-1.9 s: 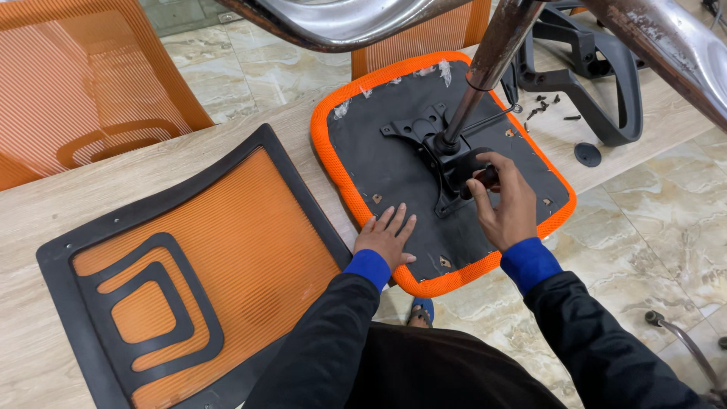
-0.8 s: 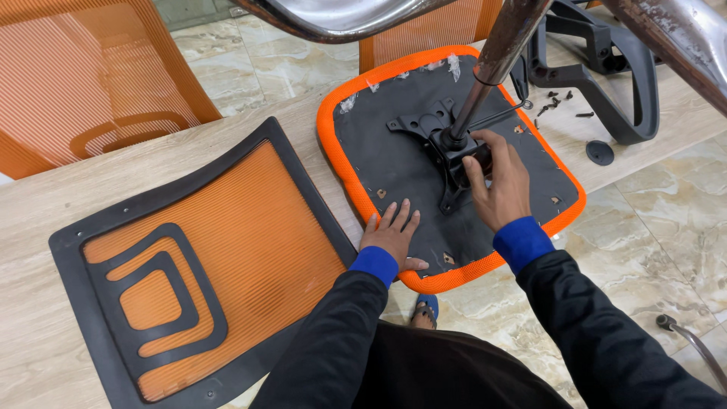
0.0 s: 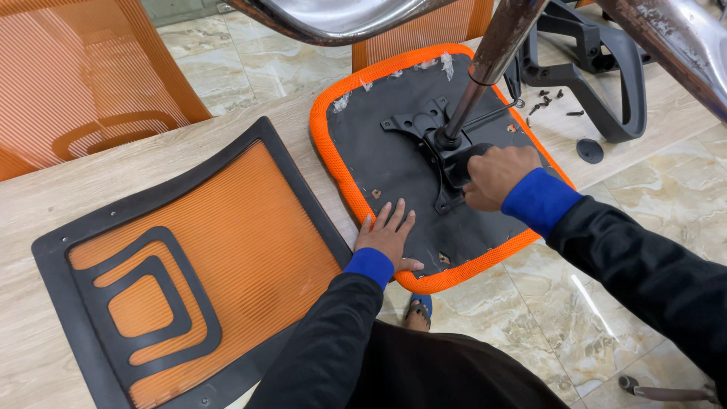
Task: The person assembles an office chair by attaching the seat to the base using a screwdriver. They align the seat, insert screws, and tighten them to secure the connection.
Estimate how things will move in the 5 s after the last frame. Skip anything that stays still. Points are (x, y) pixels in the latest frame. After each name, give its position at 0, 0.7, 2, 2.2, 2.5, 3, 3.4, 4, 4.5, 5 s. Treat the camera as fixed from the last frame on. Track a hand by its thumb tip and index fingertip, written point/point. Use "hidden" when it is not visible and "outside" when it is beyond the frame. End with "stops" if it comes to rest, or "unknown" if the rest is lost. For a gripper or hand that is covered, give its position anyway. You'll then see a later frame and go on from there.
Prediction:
screwdriver with dark red handle: (466, 190) (477, 202) (476, 195) (473, 191) (479, 201) (477, 200) (475, 202) (471, 202) (481, 223) (483, 204)
right hand: (473, 194)/(489, 184) (483, 197)/(501, 206) (471, 205)/(490, 198) (479, 200)/(492, 191) (480, 199)/(504, 213) (488, 210)/(495, 201) (480, 214)/(487, 195) (473, 200)/(493, 210) (481, 231)/(488, 234) (481, 219)/(490, 219)

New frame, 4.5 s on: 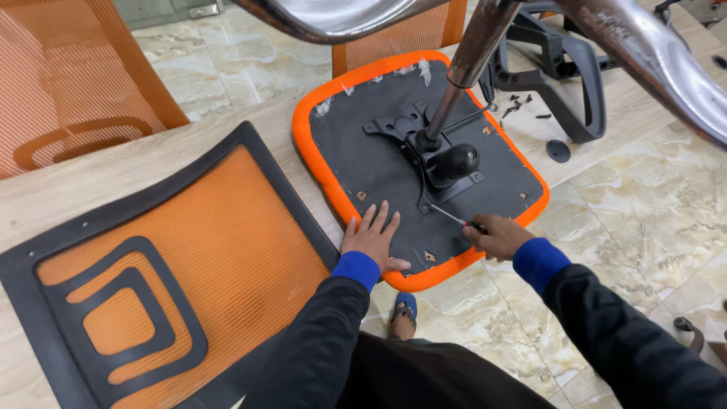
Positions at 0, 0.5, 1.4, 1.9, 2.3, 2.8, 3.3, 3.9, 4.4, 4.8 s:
screwdriver with dark red handle: (463, 223) (464, 204) (422, 219) (439, 220) stops
left hand: (411, 269)/(398, 211) (404, 266)/(389, 209) (406, 265)/(368, 229) (414, 284)/(383, 243) (450, 286)/(426, 251) (467, 247)/(411, 249) (439, 238)/(398, 302) (412, 242)/(361, 294) (462, 248)/(411, 289) (485, 249)/(431, 293)
right hand: (464, 230)/(471, 233) (463, 219)/(472, 218) (431, 224)/(425, 209) (459, 234)/(458, 208) (507, 228)/(500, 226) (508, 182)/(519, 160) (499, 175)/(498, 182) (494, 201)/(493, 206) (506, 149)/(499, 119) (490, 146)/(480, 135)

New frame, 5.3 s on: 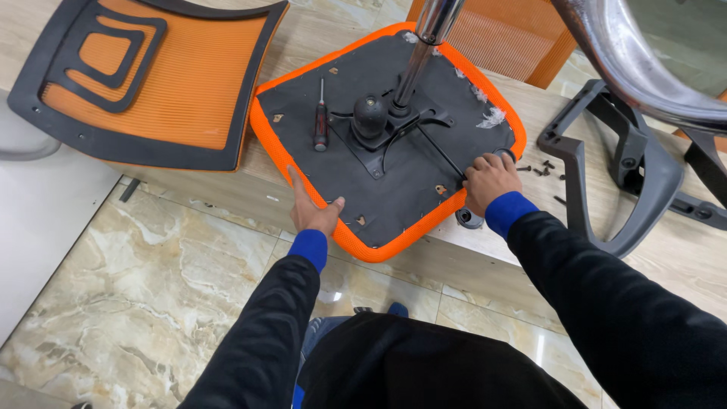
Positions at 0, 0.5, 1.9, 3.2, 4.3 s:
screwdriver with dark red handle: (320, 116) (320, 116) (319, 161) (292, 156) (345, 182)
left hand: (342, 202)/(285, 168) (311, 166)/(271, 125) (335, 204)/(337, 178) (303, 174)/(301, 181) (375, 197)/(350, 205)
right hand: (467, 186)/(472, 180) (434, 204)/(443, 203) (447, 212)/(449, 187) (387, 220)/(406, 204) (458, 169)/(462, 176)

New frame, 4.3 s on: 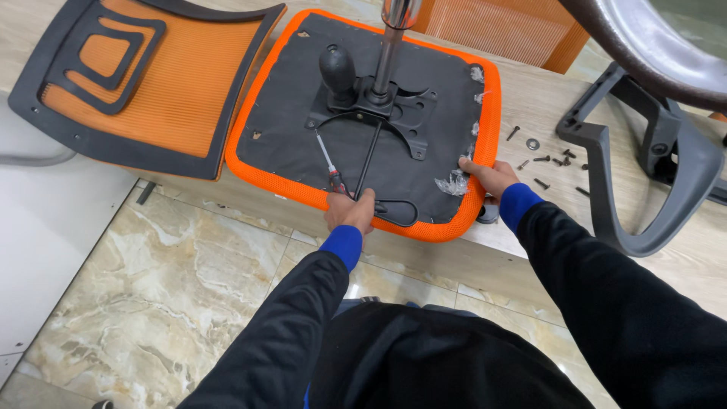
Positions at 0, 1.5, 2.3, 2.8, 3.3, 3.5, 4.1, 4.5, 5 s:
orange chair seat with chrome wheeled base: (366, 123) (370, 116) (373, 123) (374, 114) (378, 122) (379, 126) (390, 134) stops
screwdriver with dark red handle: (333, 173) (295, 173) (290, 210) (230, 165) (230, 143) (234, 148) (378, 187) (438, 178) (442, 185)
left hand: (371, 191)/(347, 199) (356, 193)/(310, 197) (349, 215)/(313, 228) (289, 178)/(258, 190) (282, 171)/(245, 172) (275, 166)/(242, 175) (384, 212)/(372, 208) (436, 195)/(421, 183) (450, 197)/(428, 171)
right hand: (461, 160)/(467, 168) (523, 158)/(535, 166) (475, 143)/(475, 151) (451, 179)/(450, 187) (436, 201)/(435, 211) (446, 212)/(437, 226) (505, 245)/(496, 269) (548, 253)/(541, 276) (586, 246)/(592, 249)

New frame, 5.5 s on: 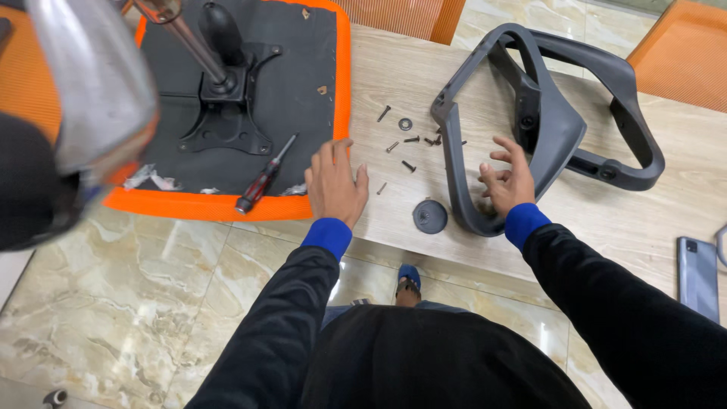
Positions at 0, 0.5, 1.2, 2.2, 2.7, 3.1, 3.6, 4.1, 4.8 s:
orange chair seat with chrome wheeled base: (225, 105) (225, 105) (225, 105) (225, 105) (225, 105) (225, 105) (225, 105) (260, 97) (288, 106)
short black screw: (437, 140) (483, 138) (512, 151) (500, 127) (425, 127) hidden hidden hidden hidden
short black screw: (429, 141) (465, 148) (511, 156) hidden hidden hidden hidden hidden hidden
left hand: (365, 168)/(348, 142) (435, 158)/(424, 147) (444, 111)/(438, 109) (417, 146)/(408, 141) (353, 159)/(343, 148) (260, 182)/(221, 165) (201, 190)/(174, 169) (200, 184)/(174, 163) (182, 166)/(174, 145)
right hand: (484, 169)/(493, 148) (480, 154)/(477, 139) (506, 141)/(497, 140) (497, 137)/(500, 135) (429, 134)/(433, 129) (351, 168)/(350, 158) (287, 185)/(295, 179) (272, 177)/(280, 173) (259, 173)/(269, 173)

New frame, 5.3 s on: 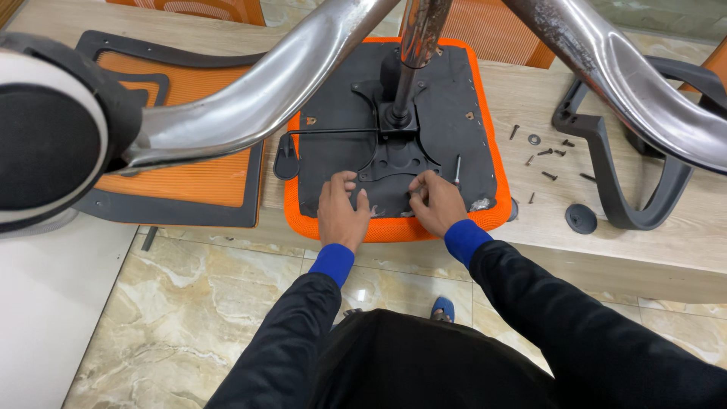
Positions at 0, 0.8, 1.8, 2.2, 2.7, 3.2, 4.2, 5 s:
screwdriver with dark red handle: (457, 180) (457, 180) (457, 180) (457, 180) (457, 180) (457, 180) (482, 138) (468, 129)
short black screw: hidden hidden (409, 184) (439, 166) (441, 169) (442, 167) (433, 183) (433, 183)
left hand: (362, 195)/(352, 177) (413, 202)/(399, 201) (408, 184)/(402, 166) (382, 200)/(367, 172) (382, 202)/(363, 174) (378, 199)/(361, 172) (374, 202)/(358, 170) (376, 207)/(357, 166)
right hand: (413, 197)/(416, 190) (443, 180)/(401, 188) (411, 187)/(409, 182) (442, 169)/(443, 161) (446, 173)/(444, 166) (446, 162)/(447, 160) (478, 131)/(492, 127) (461, 134)/(469, 128)

